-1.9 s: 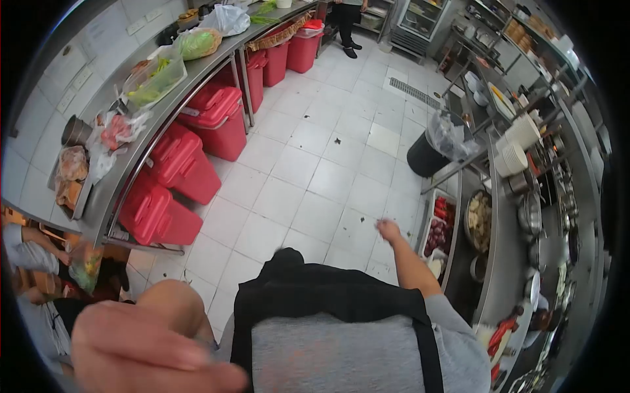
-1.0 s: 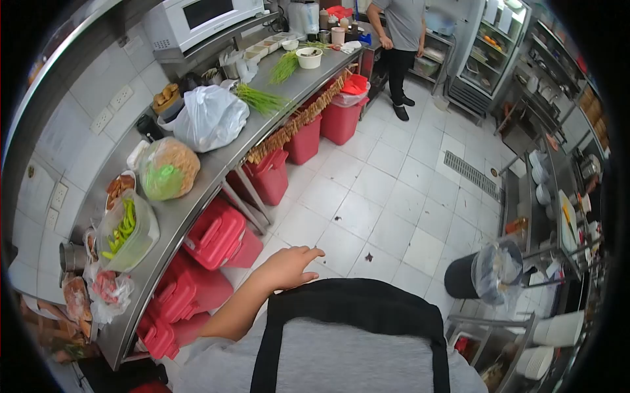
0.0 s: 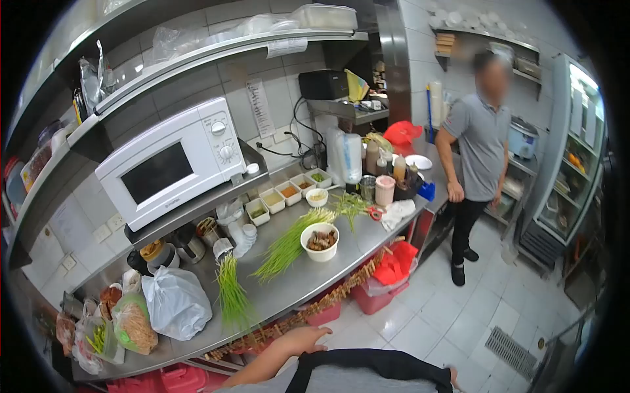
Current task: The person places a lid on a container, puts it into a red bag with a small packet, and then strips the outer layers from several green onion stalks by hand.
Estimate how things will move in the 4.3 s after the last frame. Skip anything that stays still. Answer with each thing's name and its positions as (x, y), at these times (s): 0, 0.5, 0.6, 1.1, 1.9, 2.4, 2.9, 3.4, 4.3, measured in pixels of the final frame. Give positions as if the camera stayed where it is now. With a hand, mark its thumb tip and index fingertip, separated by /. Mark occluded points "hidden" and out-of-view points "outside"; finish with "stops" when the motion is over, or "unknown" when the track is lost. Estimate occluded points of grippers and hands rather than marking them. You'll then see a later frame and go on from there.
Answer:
white round food container: (320, 242) (320, 242) (320, 242) (320, 242) (320, 242) (320, 242) (320, 242) (320, 242) (331, 249)
left hand: (324, 348)/(330, 332) (310, 263)/(305, 251) (310, 251)/(307, 237) (313, 274)/(301, 263) (306, 233)/(287, 235) (328, 233)/(306, 225) (326, 232)/(302, 226) (326, 232)/(303, 224) (317, 232)/(316, 229)
right hand: (440, 369)/(442, 371) (344, 65)/(344, 62) (315, 39)/(316, 38) (298, 2)/outside (317, 220)/(316, 221) (312, 222)/(311, 221) (316, 221)/(308, 222) (321, 217)/(314, 213) (329, 227)/(325, 226)

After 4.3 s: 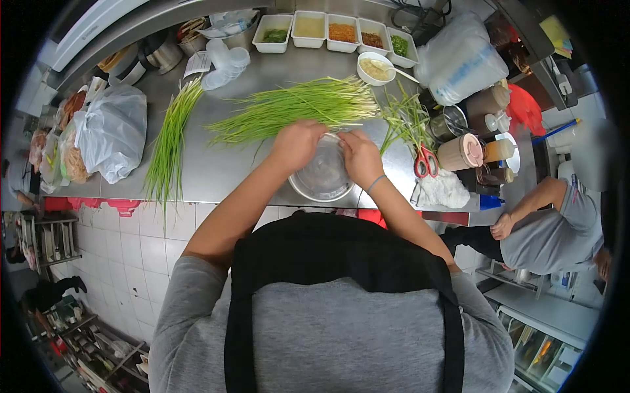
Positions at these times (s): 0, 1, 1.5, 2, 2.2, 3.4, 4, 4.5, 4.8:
white round food container: (322, 172) (329, 178) (332, 185) (335, 188) (328, 171) (319, 157) stops
clear round plastic lid: (322, 169) (329, 175) (333, 183) (336, 186) (331, 169) (325, 157) stops
strip of clear tape: hidden hidden hidden hidden hidden hidden (488, 245) (457, 222) (405, 190)
left hand: (320, 135)/(323, 130) (325, 143)/(328, 132) (329, 148)/(328, 144) (330, 155)/(330, 152) (319, 140)/(320, 136) (509, 221)/(503, 228) (504, 211)/(498, 213) (513, 235)/(513, 233) (320, 168)/(290, 163)
right hand: (343, 144)/(340, 136) (344, 146)/(341, 135) (343, 154)/(343, 148) (349, 160)/(345, 153) (350, 148)/(347, 137) (508, 195)/(514, 189) (475, 274)/(479, 267) (449, 255)/(449, 242) (429, 187)/(428, 162)

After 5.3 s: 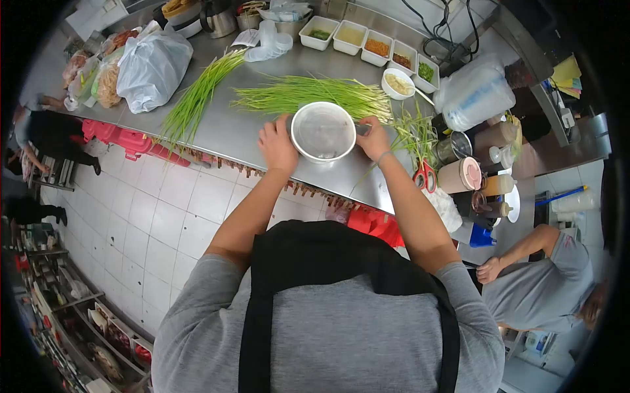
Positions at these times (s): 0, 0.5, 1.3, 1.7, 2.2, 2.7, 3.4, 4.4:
white round food container: (323, 134) (337, 113) (323, 132) stops
clear round plastic lid: (323, 131) (338, 111) (323, 129) stops
strip of clear tape: (323, 128) (347, 103) hidden hidden hidden hidden hidden hidden
left hand: (288, 132)/(285, 117) (312, 106)/(310, 98) (308, 236)/(295, 214) (291, 270)/(281, 249) (298, 271)/(292, 251) (302, 267)/(299, 249) (321, 271)/(320, 253) (336, 257)/(331, 245)
right hand: (354, 136)/(362, 124) (407, 110)/(372, 109) (386, 217)/(388, 215) (383, 232)/(383, 229) (378, 216)/(379, 213) (378, 228)/(381, 224) (369, 213)/(369, 207) (367, 243)/(368, 242)

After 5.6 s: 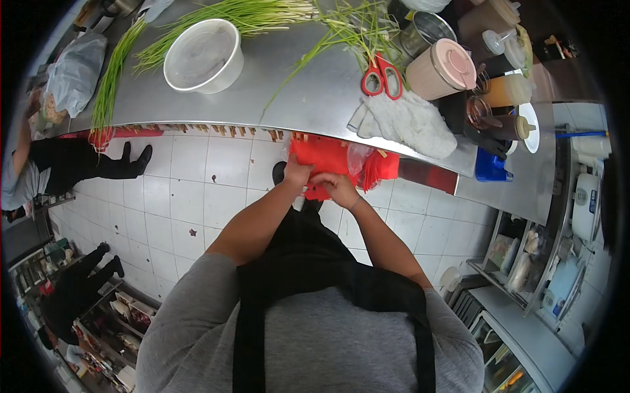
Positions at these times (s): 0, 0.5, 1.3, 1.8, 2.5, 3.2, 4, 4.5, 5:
red carrier bag: (317, 167) (263, 208) (248, 227) (241, 239) (251, 237) (226, 246) (246, 225) (130, 178) (34, 156)
left hand: (311, 164)/(305, 151) (255, 190)/(254, 178) (231, 241)/(228, 204) (238, 236)/(245, 205) (247, 266)/(245, 244) (243, 266)/(242, 262) (244, 200)/(248, 193) (64, 120)/(70, 113) (38, 228)/(21, 187)
right hand: (325, 188)/(314, 180) (282, 218)/(268, 176) (346, 147)/(349, 123) (372, 157)/(401, 133) (259, 223)/(257, 203) (253, 252)/(263, 243) (274, 163)/(279, 155) (262, 220)/(271, 218) (62, 161)/(44, 159)

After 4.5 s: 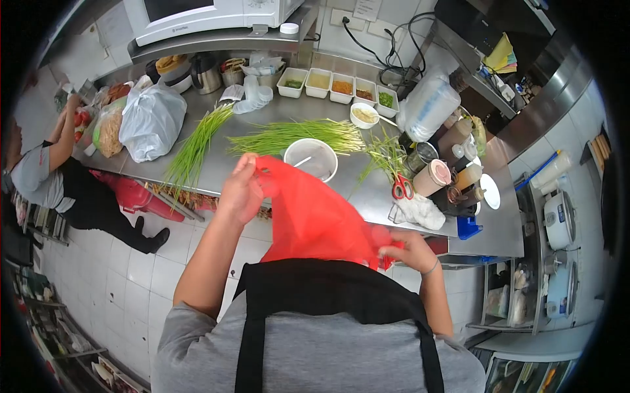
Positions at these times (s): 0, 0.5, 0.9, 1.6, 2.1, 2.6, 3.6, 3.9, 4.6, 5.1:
white round food container: (310, 161) (310, 161) (310, 161) (310, 161) (310, 161) (311, 163) (323, 168) (315, 193) (294, 172) (294, 172)
clear round plastic lid: (310, 159) (310, 159) (310, 159) (310, 159) (310, 159) (311, 161) (326, 166) (317, 188) (294, 170) (294, 170)
red carrier bag: (315, 218) (278, 162) (274, 196) (319, 222) (273, 214) (244, 198) (299, 200) (294, 185) (304, 156) (308, 150)
left hand: (252, 156)/(258, 156) (306, 205)/(293, 171) (242, 177)/(244, 163) (264, 240)/(285, 193) (220, 214)/(227, 193) (200, 194)/(198, 161) (282, 202)/(282, 156) (282, 199)/(271, 146) (260, 144)/(266, 110) (191, 140)/(191, 98)
right hand: (385, 246)/(388, 246) (317, 183)/(329, 174) (357, 185)/(352, 168) (383, 196)/(403, 173) (334, 220)/(333, 208) (325, 175)/(325, 185) (344, 182)/(341, 184) (338, 194)/(336, 198) (360, 151)/(363, 141) outside

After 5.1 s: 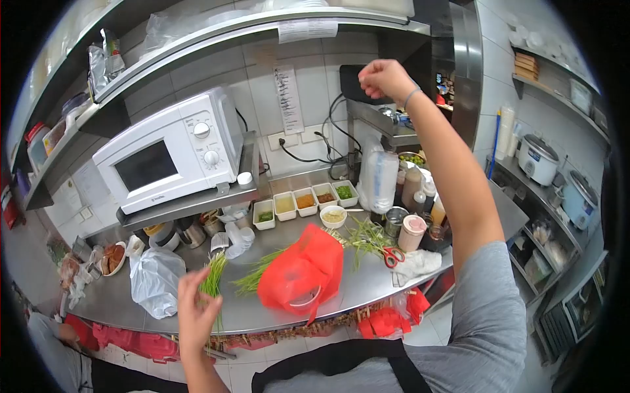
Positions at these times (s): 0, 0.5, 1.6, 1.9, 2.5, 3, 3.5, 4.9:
white round food container: (303, 295) (303, 295) (303, 295) (303, 295) (303, 295) (286, 285) (303, 284) (238, 260)
clear round plastic lid: (303, 294) (303, 294) (303, 294) (303, 294) (303, 294) (285, 283) (303, 282) (239, 260)
red carrier bag: (302, 273) (302, 273) (299, 290) (294, 296) (296, 294) (281, 277) (284, 275) (242, 255)
white paper receipt: (307, 30) (308, 29) (233, 273) (311, 295) (296, 288) (293, 278) (290, 263) (249, 254)
left hand: (217, 299)/(205, 269) (238, 342)/(220, 321) (262, 299)/(254, 286) (253, 298)/(247, 297) (256, 296)/(255, 292) (223, 259)/(225, 244) (221, 221)/(217, 213) (216, 237)/(212, 231)
right hand: (362, 78)/(361, 78) (332, 30)/(334, 28) (248, 265)/(250, 261) (315, 294)/(309, 293) (305, 286)/(297, 282) (347, 256)/(329, 248) (337, 261)/(321, 245) (244, 262)/(244, 226)

